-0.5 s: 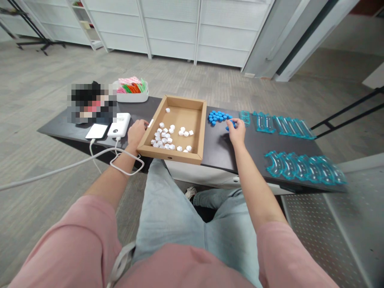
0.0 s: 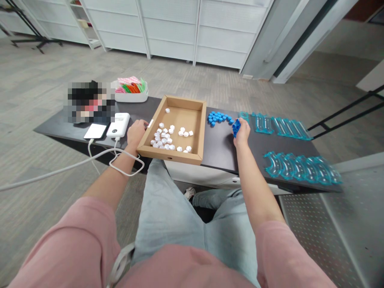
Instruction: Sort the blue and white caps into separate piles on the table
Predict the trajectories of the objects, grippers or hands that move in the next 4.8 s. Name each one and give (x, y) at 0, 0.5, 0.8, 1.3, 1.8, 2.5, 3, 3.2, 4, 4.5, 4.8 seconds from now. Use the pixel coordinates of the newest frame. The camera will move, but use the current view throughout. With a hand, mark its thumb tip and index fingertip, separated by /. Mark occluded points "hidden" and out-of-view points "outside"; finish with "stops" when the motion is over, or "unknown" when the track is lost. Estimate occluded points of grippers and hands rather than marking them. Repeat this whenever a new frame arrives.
handful of blue caps: (236, 127) (193, 120) (174, 141) (174, 141) (174, 141) (174, 141) (174, 141) (174, 141) hidden hidden hidden
handful of blue caps: (217, 118) (217, 118) (217, 118) (216, 118) (212, 120) (210, 125) (210, 127) (212, 126) (168, 132) (164, 140) (164, 140)
right hand: (241, 116)/(237, 121) (186, 114)/(187, 114) (178, 125)/(178, 124) (212, 124)/(218, 113) (207, 124)/(210, 116) (203, 128)/(207, 121) (205, 132)/(206, 125) (208, 130)/(207, 124) (169, 127)/(168, 117) (215, 121)/(220, 113) (207, 133)/(212, 116)

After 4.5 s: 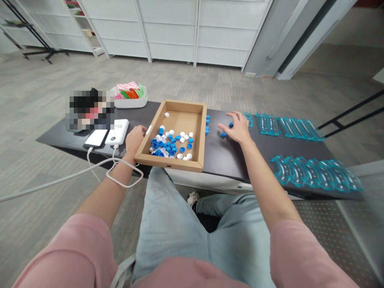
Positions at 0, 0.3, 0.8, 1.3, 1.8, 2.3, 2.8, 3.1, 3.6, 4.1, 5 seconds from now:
small handful of blue caps: (208, 124) (208, 124) (208, 125) (217, 131) (223, 128) (180, 138) hidden hidden hidden hidden hidden
pair of curved teal tubes: (288, 170) (288, 170) (288, 170) (288, 170) (288, 170) (288, 170) (283, 165) (277, 167) (245, 154) (223, 145) (180, 120)
curved teal tube: (312, 174) (312, 174) (312, 174) (312, 174) (312, 174) (312, 174) (305, 169) (301, 167) (264, 149) (249, 143) (250, 145)
left hand: (144, 133)/(147, 132) (145, 135)/(146, 132) (145, 133)/(146, 132) (145, 132)/(147, 131) (145, 132)/(147, 131) (144, 132)/(146, 131) (144, 133)/(144, 127) (147, 141)/(143, 120) (145, 132)/(145, 130) (145, 132)/(147, 131) (146, 131)/(149, 131)
right hand: (216, 124)/(222, 115) (209, 137)/(214, 118) (204, 131)/(203, 124) (212, 132)/(213, 131) (217, 127)/(218, 129) (182, 127)/(180, 130) (271, 163)/(278, 154) (265, 175)/(273, 167) (240, 164)/(239, 159) (225, 154)/(223, 154) (180, 124)/(182, 117)

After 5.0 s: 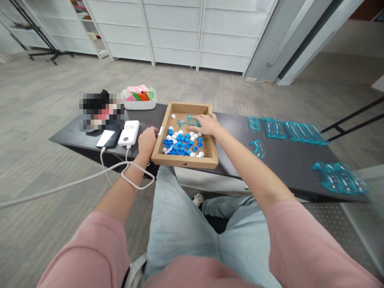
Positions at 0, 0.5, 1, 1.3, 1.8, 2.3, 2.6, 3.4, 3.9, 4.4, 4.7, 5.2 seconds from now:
curved teal tube: (258, 148) (254, 146) (202, 131) (195, 137) hidden hidden hidden hidden hidden hidden hidden hidden
pair of curved teal tubes: (336, 178) (336, 178) (336, 178) (336, 178) (319, 171) (261, 160) (236, 137) (188, 145) (188, 145) (188, 145) hidden hidden
curved teal tube: (357, 183) (357, 183) (357, 183) (357, 183) (357, 183) (357, 183) (357, 183) (357, 183) (322, 168) (220, 123) (185, 115) (183, 118)
right hand: (189, 126)/(190, 120) (247, 148)/(246, 144) (198, 136)/(195, 130) (212, 141)/(210, 138) (309, 169)/(319, 164) (263, 163)/(261, 154) (234, 143)/(233, 131) (244, 144)/(241, 137) (307, 162)/(304, 165) (217, 129)/(211, 124) (192, 112)/(184, 111) (243, 131)/(247, 124)

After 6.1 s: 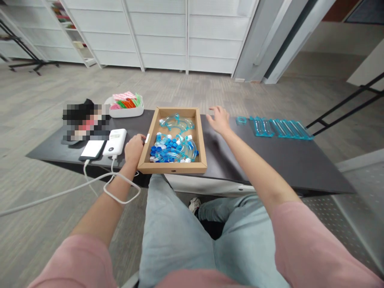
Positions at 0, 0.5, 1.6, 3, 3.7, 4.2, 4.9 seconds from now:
short teal tube: (242, 121) (223, 120) hidden hidden hidden hidden hidden
bunch of medium teal tubes: (262, 127) (262, 127) (263, 126) (225, 134) (175, 120) hidden hidden
long teal tube: (278, 128) (278, 128) (278, 128) (278, 128) (278, 128) (279, 128) (247, 135)
long teal tube: hidden hidden hidden (286, 129) (286, 129) (293, 129) (259, 132)
long teal tube: hidden hidden hidden (295, 130) (295, 130) (301, 130) (268, 131)
long teal tube: hidden hidden hidden (304, 131) (304, 131) (309, 131) (278, 131)
right hand: (206, 115)/(208, 110) (224, 122)/(220, 120) (245, 129)/(252, 122) (225, 141)/(225, 132) (177, 122)/(176, 113) (266, 131)/(272, 123) (254, 143)/(250, 142)

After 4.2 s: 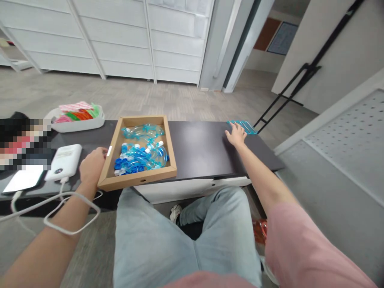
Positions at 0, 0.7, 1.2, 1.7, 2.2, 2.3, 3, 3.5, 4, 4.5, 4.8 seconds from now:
long teal tube: (234, 127) (211, 136) (160, 137) hidden hidden hidden hidden hidden hidden hidden hidden
long teal tube: (241, 127) (219, 132) (208, 139) (206, 139) (202, 130) (191, 128) hidden hidden hidden hidden hidden
long teal tube: (246, 127) (225, 131) (212, 137) (212, 137) (212, 137) (212, 137) (204, 136) (205, 139) (201, 136) (120, 149) hidden
long teal tube: (251, 127) (230, 129) (213, 135) stops
right hand: (225, 131)/(229, 124) (217, 142)/(215, 141) (169, 141)/(168, 141) (205, 143)/(204, 138) (206, 135)/(201, 134) (195, 133)/(191, 131) (201, 138)/(200, 131) (209, 142)/(209, 142) (208, 139)/(209, 139) (139, 147)/(136, 148) (154, 139)/(146, 138)

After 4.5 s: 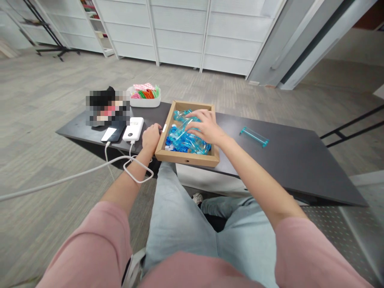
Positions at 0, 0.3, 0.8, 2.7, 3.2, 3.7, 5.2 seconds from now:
left hand: (157, 130)/(160, 129) (158, 130)/(160, 129) (158, 130)/(161, 130) (168, 125)/(165, 124) (164, 128)/(156, 122) stops
right hand: (188, 131)/(185, 131) (201, 127)/(194, 124) (256, 143)/(255, 136) (264, 143)/(268, 140) (263, 143)/(268, 140) (272, 133)/(267, 133) (241, 142)/(242, 138)

